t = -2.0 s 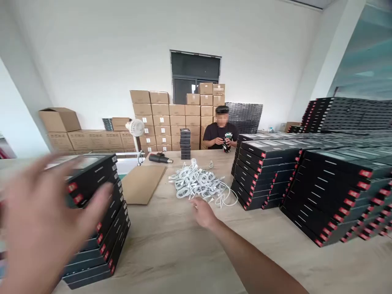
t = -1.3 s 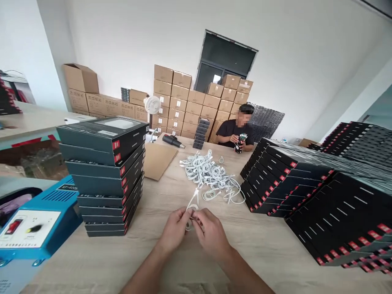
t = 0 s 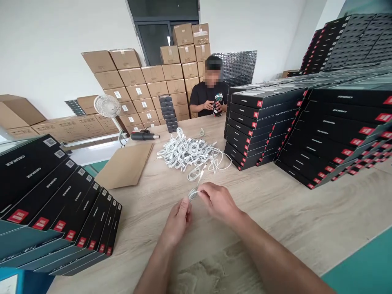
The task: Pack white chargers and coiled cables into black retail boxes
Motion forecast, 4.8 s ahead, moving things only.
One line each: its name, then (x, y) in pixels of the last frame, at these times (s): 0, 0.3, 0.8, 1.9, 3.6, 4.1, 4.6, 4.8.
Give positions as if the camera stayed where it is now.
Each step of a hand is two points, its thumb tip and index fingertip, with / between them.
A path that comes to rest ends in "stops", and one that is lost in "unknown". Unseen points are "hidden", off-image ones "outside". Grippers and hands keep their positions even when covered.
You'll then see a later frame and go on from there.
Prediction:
white coiled cable: (193, 195) (193, 198) (192, 202) (186, 201) (185, 202) (181, 205) stops
black retail box: (354, 97) (354, 97) (354, 97) (354, 97) (354, 97) (358, 83) (268, 167) (196, 215)
clear tray with white charger: hidden hidden hidden hidden hidden hidden (263, 157) (189, 205)
left hand: (190, 196)/(188, 213) (189, 196)/(190, 210) (187, 194)/(194, 204) (188, 196)/(189, 207) unknown
right hand: (200, 191)/(198, 195) (197, 192)/(196, 197) (194, 192)/(192, 195) (197, 208)/(201, 216) (192, 187)/(194, 175) (346, 101)/(365, 74) (277, 202)/(269, 191) (208, 260)/(206, 224)

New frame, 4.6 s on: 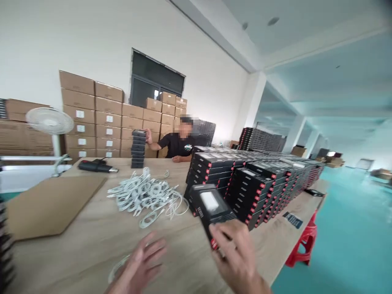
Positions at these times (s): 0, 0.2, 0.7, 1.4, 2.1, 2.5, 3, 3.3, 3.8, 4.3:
white coiled cable: (119, 269) (119, 269) (119, 269) (119, 269) (119, 269) (119, 269) (128, 270) (149, 233) outside outside
black retail box: (212, 211) (153, 261) (136, 275) (125, 286) outside outside outside stops
clear tray with white charger: (210, 203) (148, 250) hidden hidden (144, 259) (161, 262) outside outside outside outside
right hand: (217, 240)/(210, 226) outside/(162, 267) outside/(137, 276) unknown

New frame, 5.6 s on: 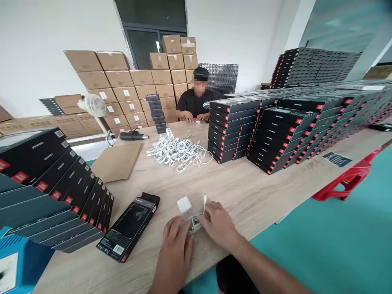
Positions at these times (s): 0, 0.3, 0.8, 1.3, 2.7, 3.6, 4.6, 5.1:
white coiled cable: (195, 224) (197, 210) (178, 187) (183, 191) (180, 194) (178, 197) (187, 188) (183, 171)
black retail box: (129, 227) (129, 227) (129, 227) (129, 227) (129, 227) (129, 227) (126, 227) (157, 216)
clear tray with white charger: (189, 213) (186, 207) (172, 187) (177, 186) (178, 189) (175, 190) (188, 182) (188, 168)
left hand: (191, 236)/(193, 221) (176, 203)/(166, 195) (174, 182)/(172, 178) (180, 183)/(177, 177) (176, 186)/(174, 177) (175, 188)/(171, 177) (163, 192)/(155, 185) (171, 209)/(166, 184)
right hand: (202, 214)/(203, 216) (200, 194)/(196, 199) (185, 174)/(181, 173) (190, 179)/(183, 178) (188, 183)/(181, 179) (186, 186)/(177, 179) (195, 171)/(196, 167) (200, 164)/(202, 159)

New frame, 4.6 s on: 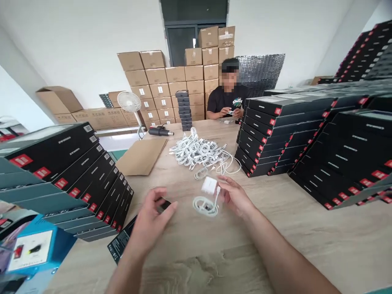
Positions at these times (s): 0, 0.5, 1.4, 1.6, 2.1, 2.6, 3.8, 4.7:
white coiled cable: (206, 206) (199, 185) (187, 196) (188, 197) hidden hidden hidden hidden
black retail box: (136, 232) (169, 225) (172, 215) (177, 214) (188, 212) (184, 222) (186, 223) (175, 216)
clear tray with white charger: (208, 195) (210, 179) (195, 187) (197, 186) (183, 186) (182, 195) (183, 228) (173, 208)
left hand: (178, 205)/(170, 191) (185, 224)/(183, 191) (188, 214)/(181, 180) (191, 214)/(184, 180) (196, 209)/(161, 186) (173, 208)/(150, 177) (168, 212)/(176, 207) (168, 249)/(167, 219)
right hand: (218, 183)/(219, 178) (226, 177)/(228, 169) (221, 177)/(213, 175) (216, 181)/(209, 183) (199, 181)/(194, 178) (192, 185)/(190, 187) (197, 207)/(192, 206) (190, 193)/(190, 178)

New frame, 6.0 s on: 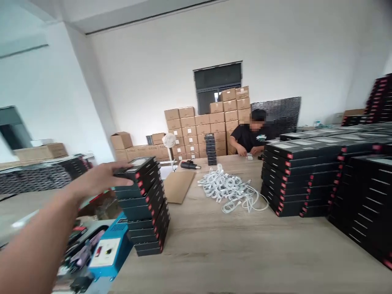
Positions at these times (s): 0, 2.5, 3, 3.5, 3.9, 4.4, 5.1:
white coiled cable: (230, 207) (230, 207) (230, 207) (217, 201) (198, 212) (218, 211) (219, 213)

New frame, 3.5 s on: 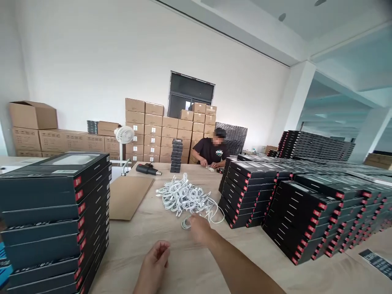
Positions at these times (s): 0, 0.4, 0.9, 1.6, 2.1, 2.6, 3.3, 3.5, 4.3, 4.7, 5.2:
white coiled cable: (187, 222) (167, 243) (191, 240) (188, 240) (190, 242) (188, 238) (185, 240) (185, 242) (185, 246) (182, 251) (180, 243)
left hand: (174, 249)/(171, 252) (172, 241)/(171, 255) (182, 259)/(185, 265) (179, 244)/(174, 265) (183, 244)/(181, 258) (179, 241)/(182, 250) (185, 243)/(183, 247) (183, 244)/(181, 254) (184, 245)/(181, 257) (182, 252)/(178, 261) (182, 246)/(178, 255)
right hand: (193, 229)/(186, 226) (177, 256)/(169, 258) (188, 236)/(186, 246) (191, 237)/(188, 242) (188, 237)/(187, 246) (189, 235)/(190, 232) (183, 239)/(180, 245) (185, 237)/(181, 250) (186, 256)/(182, 269) (180, 247)/(175, 244) (187, 235)/(186, 239)

